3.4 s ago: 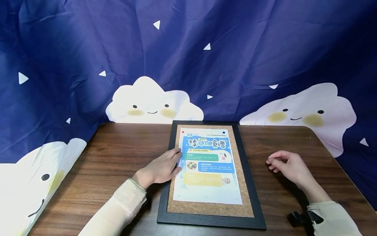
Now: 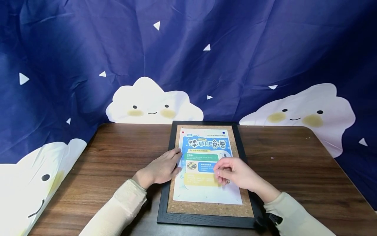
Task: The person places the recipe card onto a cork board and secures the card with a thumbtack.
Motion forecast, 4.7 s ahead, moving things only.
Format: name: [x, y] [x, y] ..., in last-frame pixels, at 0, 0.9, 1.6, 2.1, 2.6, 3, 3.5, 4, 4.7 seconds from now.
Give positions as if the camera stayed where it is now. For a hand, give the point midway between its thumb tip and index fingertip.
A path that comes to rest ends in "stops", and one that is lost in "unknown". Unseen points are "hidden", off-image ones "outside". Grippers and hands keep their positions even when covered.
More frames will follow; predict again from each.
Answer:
green thumbtack: [214, 171] [198, 180] [187, 188] [180, 193] [178, 194] [178, 195] hidden hidden [179, 196]
right hand: [220, 173] [203, 181] [192, 189] [185, 195] [182, 195] [182, 195] [183, 194] [183, 194] [201, 190]

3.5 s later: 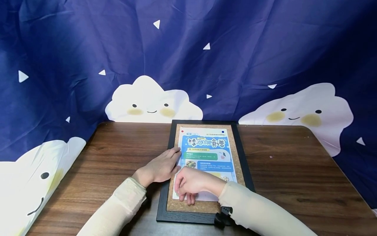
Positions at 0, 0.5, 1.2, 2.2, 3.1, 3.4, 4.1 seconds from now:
right hand: [182, 193] [182, 192] [200, 189] [240, 173] [270, 161] [276, 158] [276, 157]

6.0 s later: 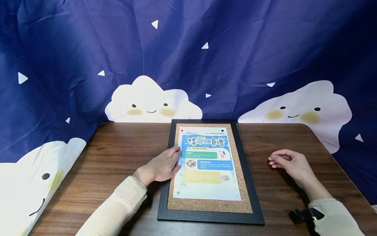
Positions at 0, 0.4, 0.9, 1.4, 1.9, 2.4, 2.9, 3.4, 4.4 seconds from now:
pink thumbtack: [270, 157] [265, 157] [261, 161] [255, 167] [251, 173] [246, 178] [242, 185] [239, 193] hidden
right hand: [274, 156] [268, 158] [264, 162] [260, 167] [255, 173] [251, 178] [248, 186] [243, 195] unknown

